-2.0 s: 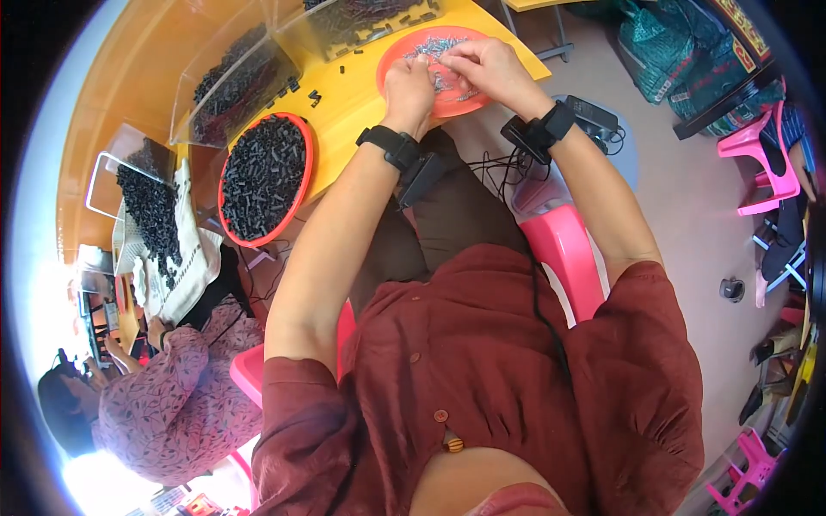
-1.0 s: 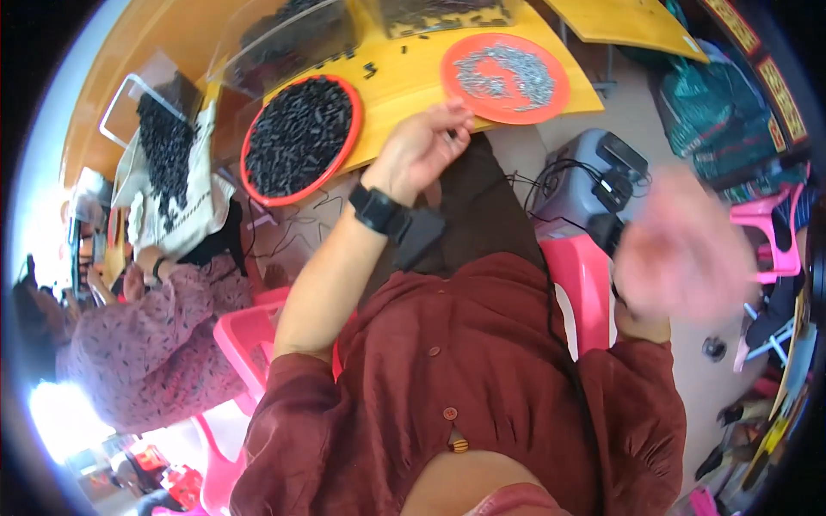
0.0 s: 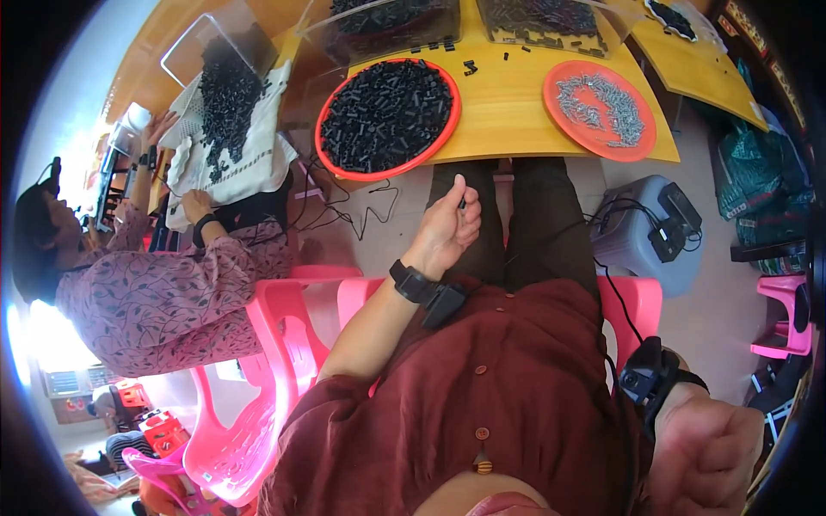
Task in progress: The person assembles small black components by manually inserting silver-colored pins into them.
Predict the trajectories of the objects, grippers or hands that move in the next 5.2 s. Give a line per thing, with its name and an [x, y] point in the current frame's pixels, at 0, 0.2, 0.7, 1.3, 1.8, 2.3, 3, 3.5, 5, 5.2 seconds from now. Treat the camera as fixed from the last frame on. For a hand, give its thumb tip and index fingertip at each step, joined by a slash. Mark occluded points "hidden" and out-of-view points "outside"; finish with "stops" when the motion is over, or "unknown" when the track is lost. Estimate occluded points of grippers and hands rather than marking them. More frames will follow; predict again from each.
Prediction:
black plastic housing: [462, 204] [462, 196] [492, 188] [489, 181] [487, 174] [487, 177] [484, 176] [489, 172] [489, 179] [491, 179]
silver metal pin: hidden hidden hidden hidden hidden hidden hidden hidden [510, 171] [496, 181]
left hand: [459, 177]/[472, 200] [456, 180]/[468, 194] [472, 190]/[486, 184] [475, 179]/[489, 169] [477, 178]/[491, 163] [475, 179]/[487, 168] [474, 178]/[483, 169] [473, 177]/[484, 167] [478, 179]/[487, 168] [480, 178]/[489, 166]

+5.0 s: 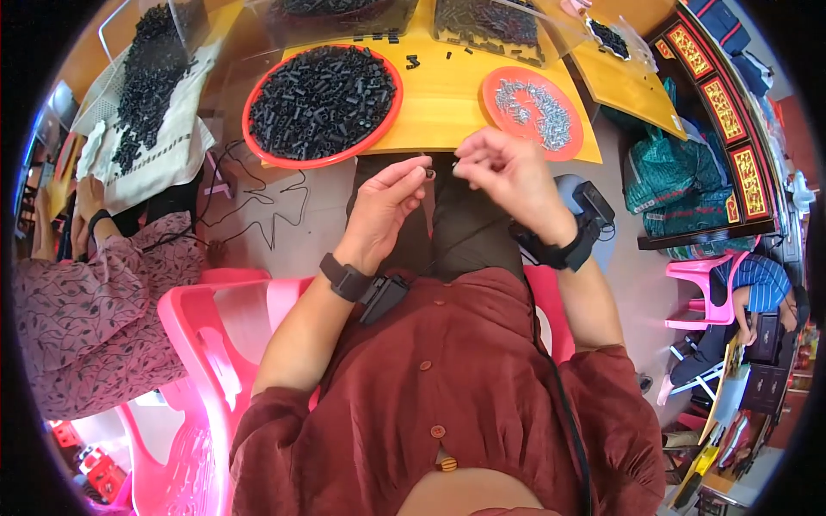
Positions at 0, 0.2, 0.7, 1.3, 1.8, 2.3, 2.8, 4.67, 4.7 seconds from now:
black plastic housing: [429, 173] [430, 173] [435, 170] [428, 176] [421, 171] [415, 165] [408, 163] [400, 158] [399, 158]
silver metal pin: [454, 165] [439, 174] hidden hidden hidden hidden hidden hidden hidden
left hand: [418, 172]/[425, 162] [420, 171]/[427, 160] [421, 175]/[433, 165] [414, 170]/[429, 162] [409, 167]/[421, 157] [404, 159]/[416, 154] [393, 156]/[403, 153] [387, 152]/[395, 147] [386, 152]/[394, 147]
right hand: [466, 167]/[468, 156] [451, 177]/[458, 161] [438, 177]/[448, 161] [471, 43]/[473, 44] [456, 60]/[462, 63] [451, 176]/[440, 179] [471, 185]/[461, 184] [455, 180]/[446, 178] [454, 179]/[446, 177]

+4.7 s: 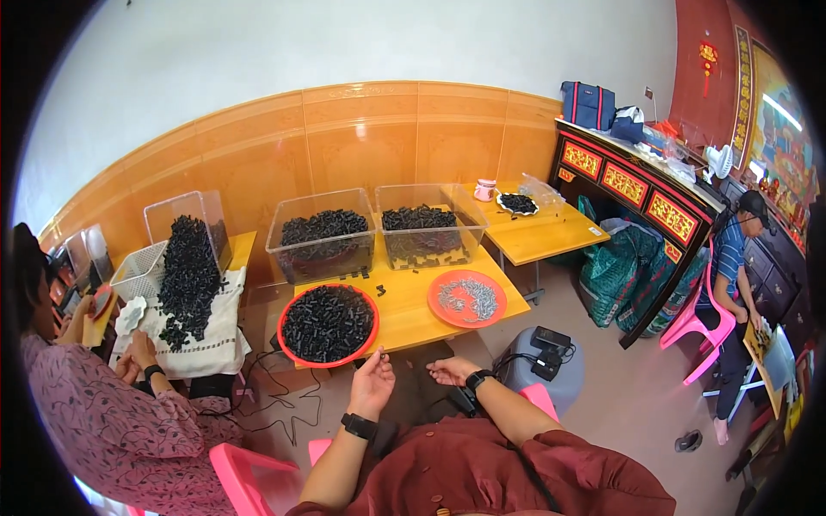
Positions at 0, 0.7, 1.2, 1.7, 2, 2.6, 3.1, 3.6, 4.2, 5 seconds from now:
black plastic housing: [385, 356] [390, 355] [403, 350] [402, 352] stops
left hand: [375, 354]/[380, 350] [378, 353]/[384, 351] [390, 355]/[398, 350] [388, 351]/[398, 349] [390, 352]/[399, 350] [390, 352]/[399, 352] [392, 352]/[398, 356] [392, 355]/[399, 347] stops
right hand: [432, 367]/[426, 368] [426, 362]/[422, 362] [416, 345]/[411, 338] [414, 351]/[412, 324] [412, 354]/[409, 327] [412, 356]/[405, 330] [412, 358]/[399, 335] [416, 355]/[415, 323] [410, 358]/[404, 332] [409, 360]/[408, 339]

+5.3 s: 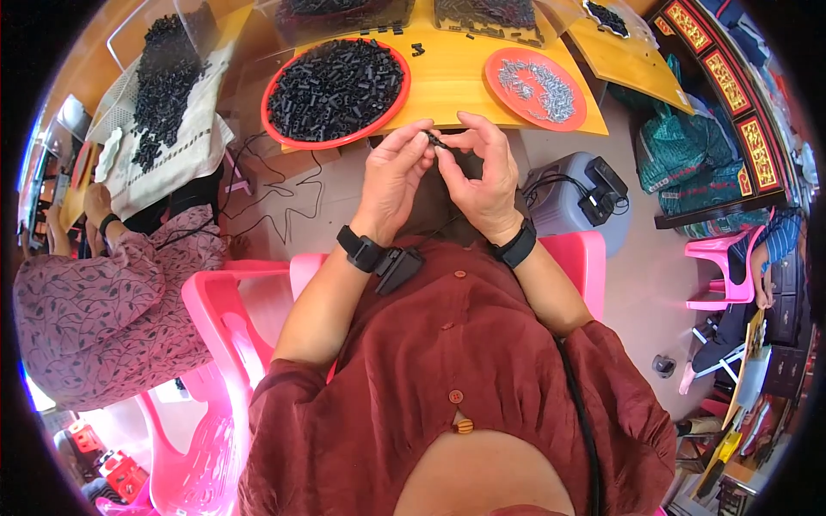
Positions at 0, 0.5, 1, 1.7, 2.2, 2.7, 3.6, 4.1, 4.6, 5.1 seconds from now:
black plastic housing: [431, 138] [431, 141] [438, 150] [452, 161] [462, 177] [462, 174] hidden hidden hidden hidden
black plastic housing: [418, 53] [418, 53] [418, 53] [418, 53] [418, 53] [418, 53] [418, 53] [420, 50] [421, 48] [423, 90]
left hand: [420, 138]/[428, 124] [421, 139]/[429, 125] [429, 143]/[433, 128] [448, 156]/[455, 171] [458, 172]/[460, 189] [435, 140]/[459, 175] [440, 147]/[462, 171] [446, 147]/[466, 168] [446, 150]/[464, 167] [405, 133]/[424, 130]
right hand: [446, 153]/[461, 119] [443, 152]/[456, 130] [447, 161]/[446, 133] [459, 175]/[468, 150] [464, 191]/[484, 171] [466, 187]/[486, 172] [475, 41]/[477, 42] [423, 49]/[419, 45] [432, 52]/[426, 44] [422, 127]/[407, 104]

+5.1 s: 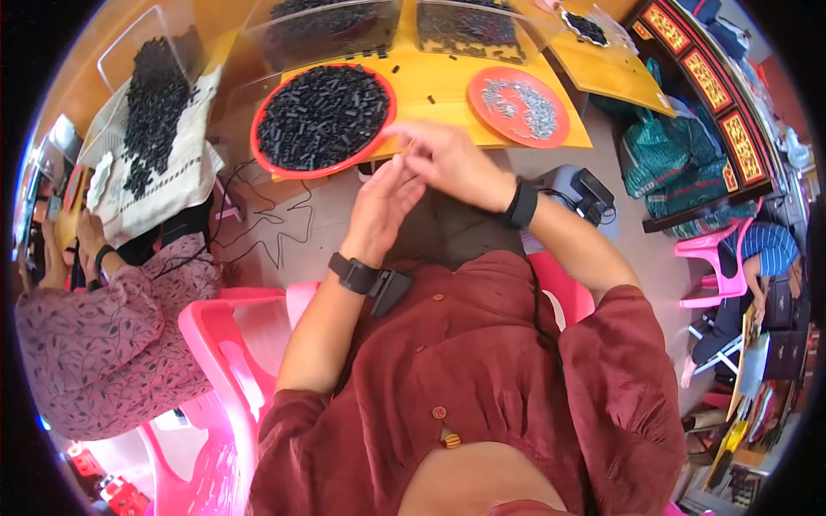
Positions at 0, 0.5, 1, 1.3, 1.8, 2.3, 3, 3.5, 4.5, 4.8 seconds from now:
black plastic housing: [409, 115] [418, 177] [419, 175] [408, 168] [415, 169] [407, 167] [394, 165] [406, 165] [414, 167] [417, 166]
small black plastic insert: [431, 99] [431, 99] [431, 99] [431, 99] [431, 99] [431, 99] [419, 100] [428, 157] [420, 169] [421, 170]
right hand: [410, 153]/[395, 130] [517, 101]/[517, 101] [514, 94]/[515, 93] [465, 132]/[468, 130] [429, 174]/[431, 160] [435, 139]/[441, 134] [424, 106]/[426, 103] [432, 162]/[430, 152] [427, 176]/[434, 168] [429, 177]/[435, 172]

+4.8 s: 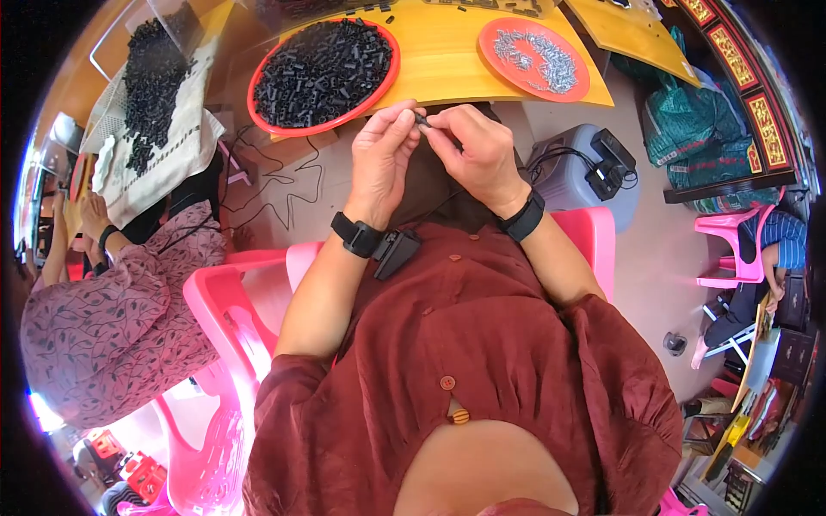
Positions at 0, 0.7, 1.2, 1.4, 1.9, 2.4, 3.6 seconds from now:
black plastic housing: [418, 117] [428, 122] [423, 122] [423, 121] [425, 121] [431, 121] [454, 131]
left hand: [405, 115]/[410, 102] [418, 118]/[426, 106] [414, 117]/[422, 105] [415, 117]/[421, 105] [415, 116]/[421, 104] [422, 116]/[432, 110] [423, 113]/[458, 142]
right hand: [436, 129]/[442, 124] [438, 136]/[447, 133] [427, 136]/[430, 136] [430, 134]/[429, 135] [430, 134]/[444, 129] [435, 140]/[436, 108] [457, 145]/[482, 137]

